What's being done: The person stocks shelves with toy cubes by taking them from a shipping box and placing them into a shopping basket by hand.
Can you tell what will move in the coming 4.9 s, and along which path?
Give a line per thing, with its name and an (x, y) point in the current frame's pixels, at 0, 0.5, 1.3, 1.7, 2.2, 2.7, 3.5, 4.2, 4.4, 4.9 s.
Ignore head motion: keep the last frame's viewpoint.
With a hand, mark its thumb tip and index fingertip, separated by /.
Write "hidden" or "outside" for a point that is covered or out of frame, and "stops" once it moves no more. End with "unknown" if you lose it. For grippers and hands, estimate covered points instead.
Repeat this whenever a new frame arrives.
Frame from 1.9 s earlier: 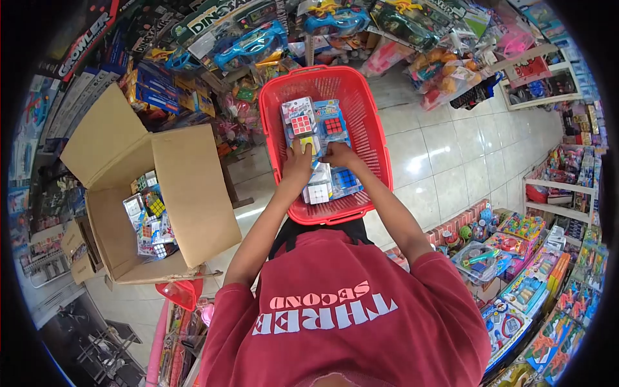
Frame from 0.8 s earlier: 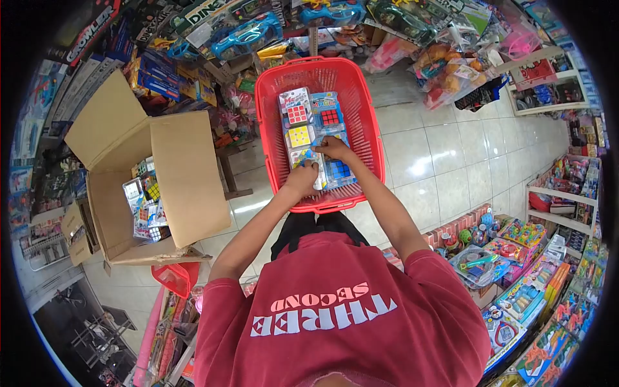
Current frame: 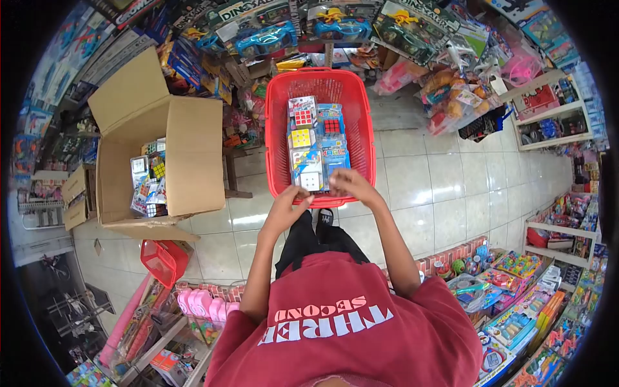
orange-faced cube in white Magic pack: hidden hidden (184, 147) (184, 147) (183, 151) (178, 149) (147, 164) (126, 173) (121, 193) (116, 200)
blue-faced cube in white Magic pack: hidden hidden hidden hidden hidden hidden (181, 141) (136, 168) (127, 186) (120, 192)
left hand: (309, 200)/(306, 194) (258, 221)/(259, 220) (211, 274)/(212, 273) (131, 250)/(132, 246) (133, 182)/(136, 173) (141, 172)/(142, 150) (140, 156)/(145, 155) (118, 165)/(125, 157) (113, 181)/(122, 174) (106, 185)/(112, 182)
right hand: (331, 181)/(331, 184) (308, 245)/(311, 248) (238, 252)/(245, 247) (139, 269)/(144, 265) (173, 150)/(175, 139) (173, 142)/(181, 142) (186, 141)/(185, 126) (130, 157)/(138, 150) (125, 179)/(127, 169) (118, 216)/(128, 193)

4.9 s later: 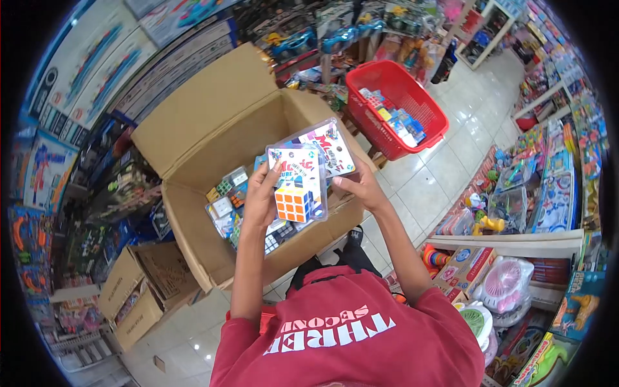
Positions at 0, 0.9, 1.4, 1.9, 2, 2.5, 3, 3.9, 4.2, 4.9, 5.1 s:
orange-faced cube in white Magic pack: (297, 184) (430, 153) (393, 106) (381, 92) (380, 92) (380, 92) (384, 77) (384, 86) (379, 95) stops
blue-faced cube in white Magic pack: (327, 150) (450, 133) (431, 99) (399, 106) (396, 111) (400, 109) stops
left hand: (278, 166)/(286, 160) (424, 140)/(425, 139) (384, 98)/(383, 98) (373, 84)/(370, 84) (371, 84)/(369, 84) (371, 84)/(369, 85) (381, 74)/(375, 74) (385, 106)/(375, 97) stops
right hand: (335, 180)/(332, 152) (458, 143)/(453, 136) (442, 95)/(434, 96) (403, 107)/(405, 96) (400, 111)/(400, 98) (408, 121)/(401, 109) (403, 75)/(397, 82) (387, 84)/(379, 71) (385, 94)/(376, 84) (384, 102)/(376, 88) (385, 101)/(380, 91)

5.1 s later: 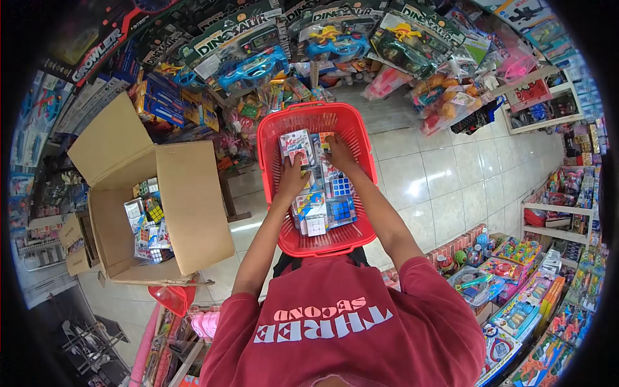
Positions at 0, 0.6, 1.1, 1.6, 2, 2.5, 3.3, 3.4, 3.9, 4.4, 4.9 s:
green-faced cube in blue and white pack: hidden hidden hidden hidden hidden hidden (139, 239) (139, 239) (151, 238) (142, 220) (122, 225)
left hand: (310, 173)/(301, 153) (312, 191)/(307, 177) (299, 270)/(302, 274) (281, 279)/(282, 277) (244, 296)/(246, 295) (188, 302)/(190, 298) (134, 240)/(133, 230) (136, 237)/(136, 228) (145, 240)/(146, 229) (126, 219)/(121, 210) (117, 219)/(115, 214)
right hand: (327, 156)/(328, 140) (336, 191)/(338, 184) (341, 275)/(337, 274) (320, 279)/(323, 279) (292, 277)/(296, 276) (209, 301)/(212, 293) (137, 241)/(138, 232) (143, 237)/(144, 226) (164, 252)/(159, 229) (144, 218)/(147, 218) (142, 216)/(154, 211)

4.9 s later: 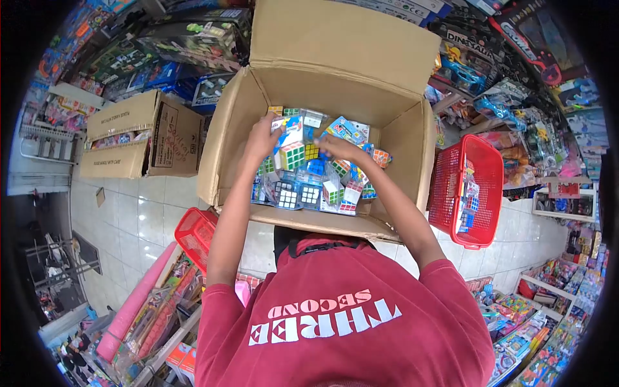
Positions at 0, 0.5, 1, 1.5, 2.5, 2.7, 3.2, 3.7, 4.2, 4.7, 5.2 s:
green-faced cube in blue and white pack: (290, 140) (298, 140) (337, 217) (402, 259) (462, 221) (469, 205) (472, 185) (483, 183) (485, 177) (483, 174) (471, 187)
red-faced cube in white Magic pack: hidden (336, 173) (375, 200) (435, 240) (492, 233) (471, 217) (465, 217) (472, 218) stops
left hand: (284, 128)/(277, 121) (292, 128)/(291, 126) (338, 198)/(354, 169) (422, 224)/(425, 226) (467, 200)/(468, 201) (471, 184)/(471, 186) (471, 165)/(472, 167) (477, 164)/(476, 164) (483, 168)/(480, 161) (475, 177)/(473, 168) (473, 183)/(478, 175)
right hand: (316, 144)/(320, 147) (348, 173)/(346, 160) (387, 196)/(390, 185) (445, 258)/(437, 231) (485, 236)/(493, 231) (461, 223)/(472, 214) (461, 231)/(463, 215) (492, 199)/(494, 186) (485, 194)/(494, 176) (487, 183)/(497, 169) (469, 195)/(471, 176)

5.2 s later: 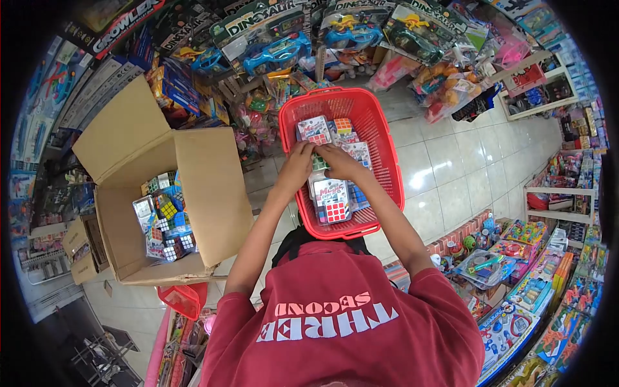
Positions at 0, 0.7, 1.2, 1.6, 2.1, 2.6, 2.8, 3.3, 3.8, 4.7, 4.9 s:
green-faced cube in blue and white pack: hidden hidden hidden hidden hidden hidden hidden hidden (156, 236) (144, 213) (134, 211)
left hand: (309, 158)/(314, 144) (318, 176)/(321, 153) (319, 173)/(318, 151) (312, 235)/(312, 227) (291, 271)/(292, 269) (248, 294)/(250, 294) (231, 299)/(233, 296) (145, 303)/(145, 297) (153, 238)/(153, 226) (137, 212)/(145, 203) (130, 205)/(136, 201)
right hand: (327, 170)/(313, 147) (331, 189)/(341, 173) (324, 186)/(340, 175) (350, 211)/(351, 205) (319, 256)/(321, 253) (294, 269)/(298, 267) (260, 282)/(263, 278) (156, 318)/(161, 312) (173, 225)/(177, 212) (143, 199)/(152, 193) (136, 196)/(146, 190)

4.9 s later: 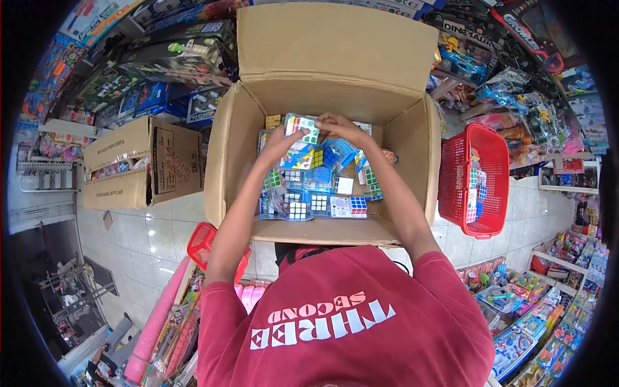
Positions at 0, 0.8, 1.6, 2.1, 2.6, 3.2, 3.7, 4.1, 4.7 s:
green-faced cube in blue and white pack: (300, 141) (306, 150) (357, 208) (458, 226) (487, 219) (502, 174) (508, 175) (499, 176) (493, 182)
orange-faced cube in blue and white pack: (388, 157) (329, 132) (402, 194) (485, 234) (508, 239) (488, 209) (501, 210) (501, 210) (494, 208)
left hand: (306, 132)/(304, 131) (305, 133)/(312, 127) (353, 179)/(372, 179) (464, 207)/(466, 205) (490, 206)/(487, 202) (501, 171)/(492, 163) (510, 173)/(500, 160) (500, 179)/(499, 161) (493, 183)/(490, 167)
right hand: (317, 126)/(319, 125) (335, 118)/(332, 118) (393, 231)/(424, 212) (482, 256)/(500, 244) (505, 251)/(512, 244) (483, 224)/(489, 210) (520, 193)/(523, 185) (498, 197)/(500, 188) (485, 225)/(490, 208)

